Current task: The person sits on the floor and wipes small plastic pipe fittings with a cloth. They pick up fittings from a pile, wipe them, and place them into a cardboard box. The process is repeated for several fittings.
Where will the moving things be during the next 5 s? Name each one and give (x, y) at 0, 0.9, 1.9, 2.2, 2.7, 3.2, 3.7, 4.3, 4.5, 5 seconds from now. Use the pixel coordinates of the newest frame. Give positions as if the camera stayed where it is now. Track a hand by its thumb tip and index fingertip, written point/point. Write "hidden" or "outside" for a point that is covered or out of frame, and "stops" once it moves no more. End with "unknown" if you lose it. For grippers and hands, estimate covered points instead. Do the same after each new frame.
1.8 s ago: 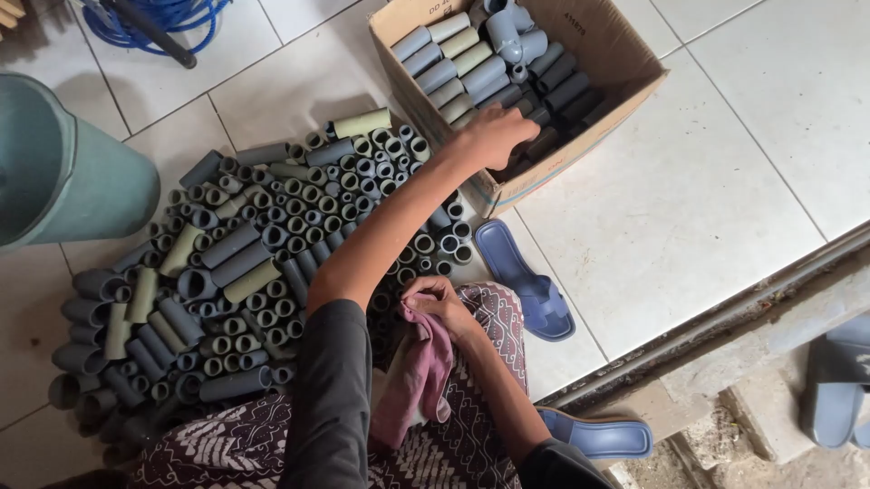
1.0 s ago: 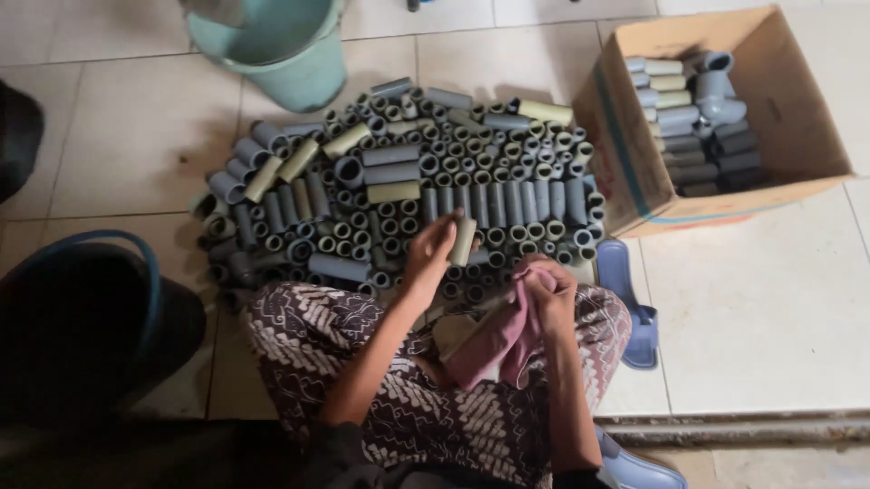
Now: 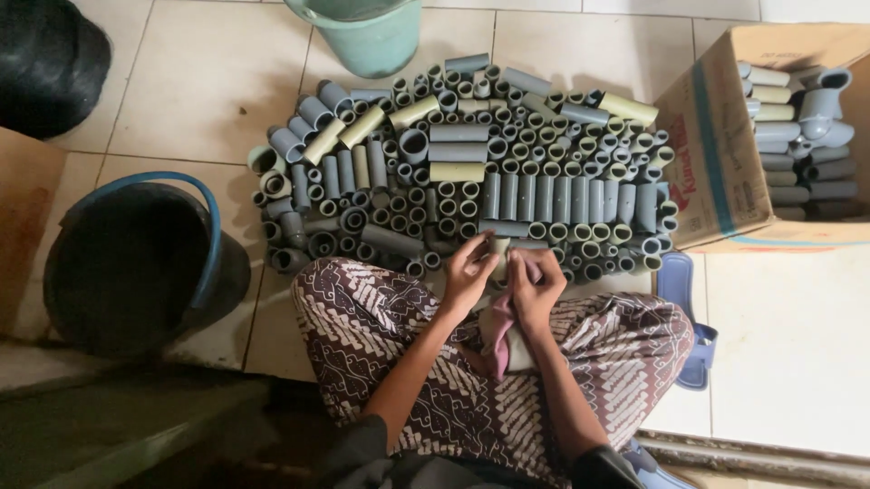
left hand: (499, 258)/(491, 231) (506, 260)/(493, 233) (497, 256)/(493, 232) (501, 253)/(499, 245) (502, 262)/(501, 245) (492, 249)/(485, 228) (494, 241)/(488, 228) (501, 255)/(495, 239) (497, 253)/(492, 237) (508, 262)/(500, 243)

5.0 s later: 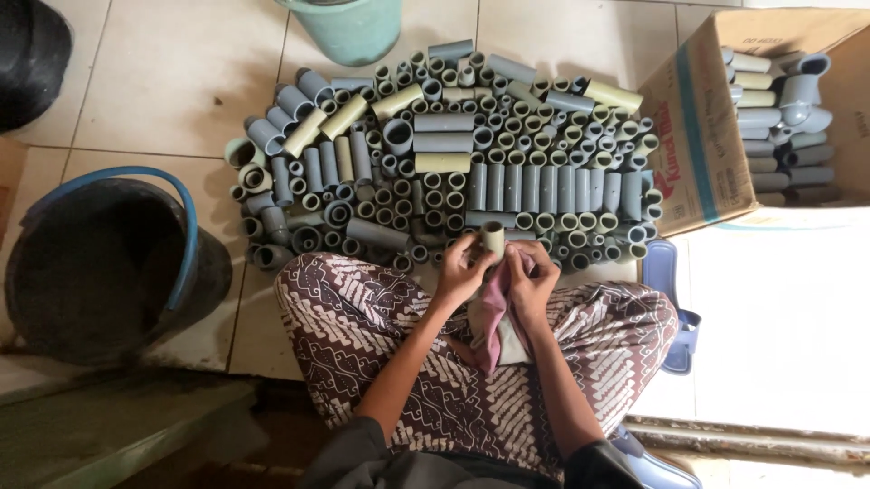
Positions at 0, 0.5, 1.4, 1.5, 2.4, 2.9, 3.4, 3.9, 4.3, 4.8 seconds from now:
pale olive pipe coupling: (493, 242) (491, 238) (494, 242) (504, 249) (486, 240) (490, 242) (490, 236) (477, 234) (485, 238) (495, 242)
left hand: (497, 254)/(489, 234) (500, 250)/(494, 230) (502, 249)/(493, 244) (511, 260)/(500, 251) (492, 247)/(474, 220) (493, 250)/(479, 224) (494, 247)/(482, 213) (488, 244)/(471, 212) (495, 253)/(483, 220) (503, 253)/(489, 228)
right hand: (506, 245)/(505, 247) (509, 243)/(508, 245) (509, 244)/(509, 246) (525, 236)/(524, 237) (502, 250)/(501, 243) (501, 254)/(508, 257) (504, 252)/(504, 242) (501, 260)/(502, 239) (494, 261)/(499, 255) (509, 251)/(508, 252)

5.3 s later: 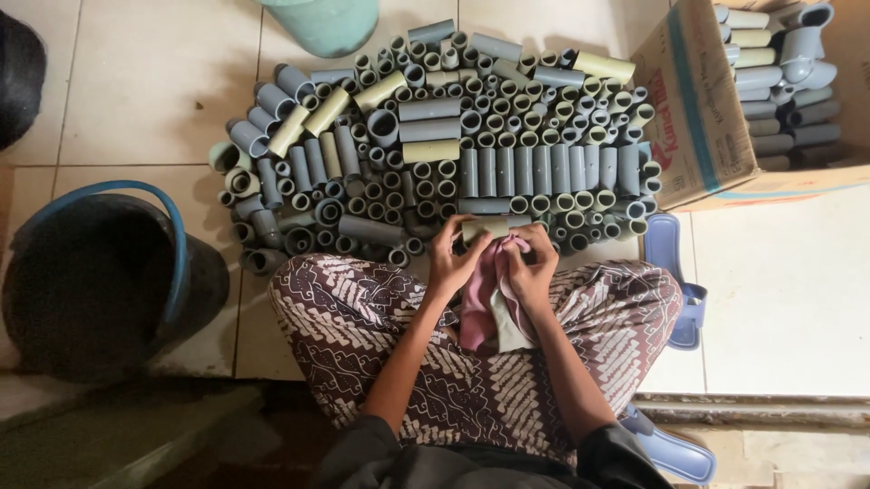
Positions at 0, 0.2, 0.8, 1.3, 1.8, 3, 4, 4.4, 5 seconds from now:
left hand: (490, 235)/(478, 220) (497, 244)/(483, 220) (491, 231)/(485, 221) (503, 251)/(486, 235) (494, 241)/(488, 228) (497, 239)/(484, 237) (491, 241)/(477, 234) (489, 239)/(474, 235) (504, 252)/(490, 222)
right hand: (502, 239)/(506, 234) (506, 238)/(509, 232) (509, 237)/(512, 230) (514, 229)/(519, 218) (502, 231)/(509, 219) (499, 238)/(498, 229) (494, 238)/(498, 237) (494, 236)/(498, 237) (506, 232)/(508, 233)

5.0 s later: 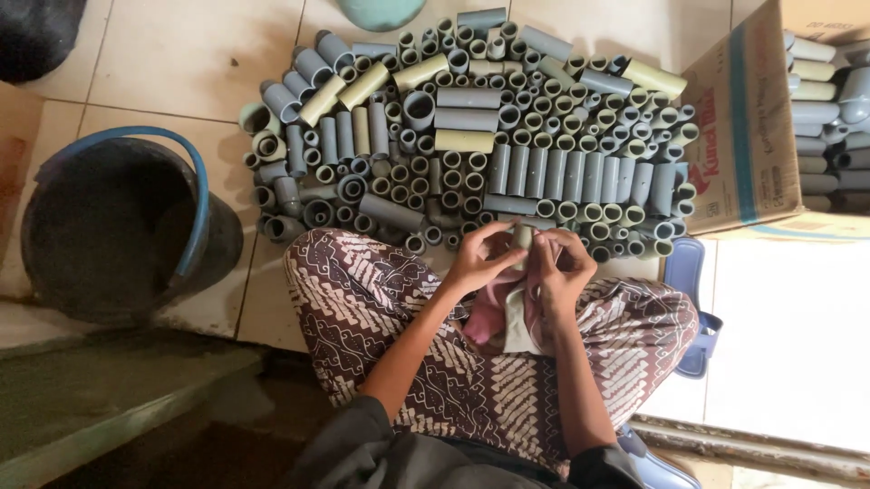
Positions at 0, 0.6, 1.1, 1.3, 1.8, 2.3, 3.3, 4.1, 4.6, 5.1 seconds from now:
pink and white cloth: (506, 306) (504, 309) (510, 303) (511, 299) (505, 305) (498, 303) (507, 296) (514, 295) (519, 297) (571, 304)
pale olive pipe coupling: (521, 243) (509, 229) (513, 233) (518, 234) (522, 244) (513, 234) hidden hidden hidden hidden
left hand: (530, 255)/(519, 222) (506, 236)/(499, 208) (525, 242)/(513, 218) (520, 238)/(520, 223) (526, 254)/(515, 235) (525, 249)/(514, 223) (439, 261)/(443, 246) (429, 263)/(435, 235) (462, 248)/(462, 244) (565, 204)/(589, 199)
right hand: (536, 235)/(538, 236) (503, 250)/(510, 249) (528, 237)/(530, 238) (535, 233)/(539, 234) (538, 236)/(541, 239) (531, 233)/(534, 234) (535, 245)/(537, 243) (534, 246)/(537, 243) (543, 245)/(545, 243) (595, 248)/(601, 247)

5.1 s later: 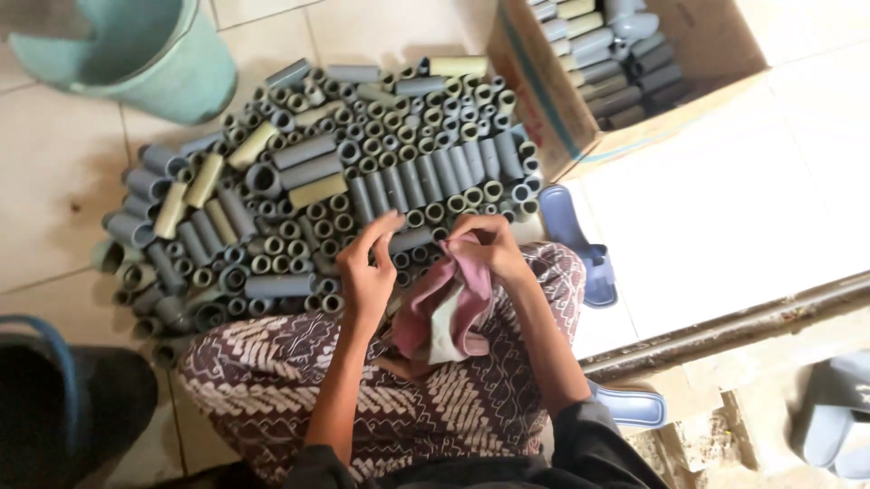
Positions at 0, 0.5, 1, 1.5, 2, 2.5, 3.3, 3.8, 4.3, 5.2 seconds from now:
pink and white cloth: (443, 307) (476, 275) (494, 258) (493, 256) (502, 252) (498, 257) (426, 313) (382, 328) (371, 336) (330, 370)
light grey pipe coupling: hidden hidden hidden hidden hidden (677, 65) (391, 247) (369, 263) (346, 272) (317, 293)
left hand: (389, 226)/(403, 213) (556, 71)/(591, 64) (584, 127)/(604, 126) (596, 133)/(598, 137) (595, 118)/(603, 116) (677, 64)/(695, 40) (394, 250)/(378, 207) (377, 270)/(353, 231) (352, 282)/(330, 244) (327, 300)/(298, 251)
right hand: (442, 248)/(446, 244) (479, 228)/(473, 223) (485, 218)/(481, 212) (482, 217)/(477, 212) (490, 209)/(487, 207) (504, 207)/(496, 208) (405, 239)/(405, 231) (360, 251)/(364, 251) (352, 280)/(358, 281) (330, 299)/(328, 301)

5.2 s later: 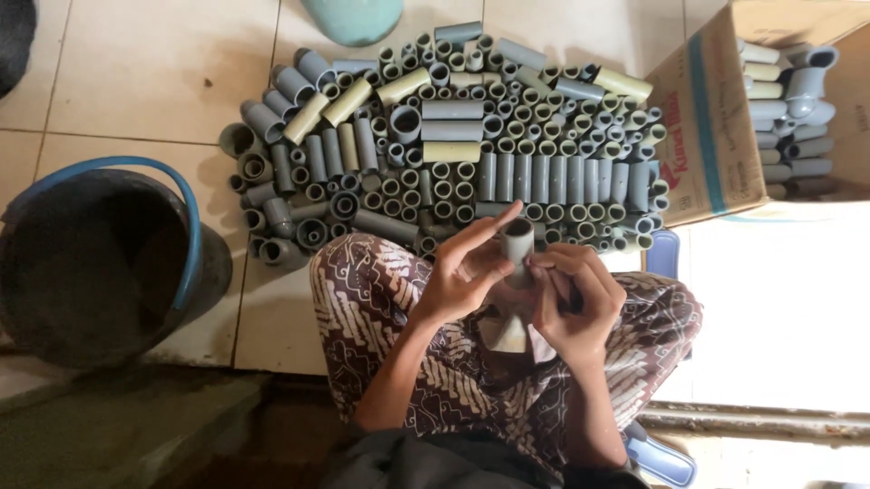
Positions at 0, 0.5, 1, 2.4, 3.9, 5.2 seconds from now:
pink and white cloth: (517, 323) (523, 319) (518, 286) (509, 286) (522, 293) (527, 288)
light grey pipe coupling: (517, 250) (517, 249) (488, 233) (478, 220) (484, 227) (498, 228)
left hand: (520, 260)/(520, 206) (515, 251)/(517, 203) (478, 237)/(476, 195) (491, 230)/(481, 196) (478, 234)/(479, 202) (496, 233)/(492, 209)
right hand: (538, 260)/(536, 262) (537, 238)/(535, 242) (536, 221)/(536, 224) (499, 211)/(500, 212) (523, 228)/(512, 225) (518, 224)/(522, 225)

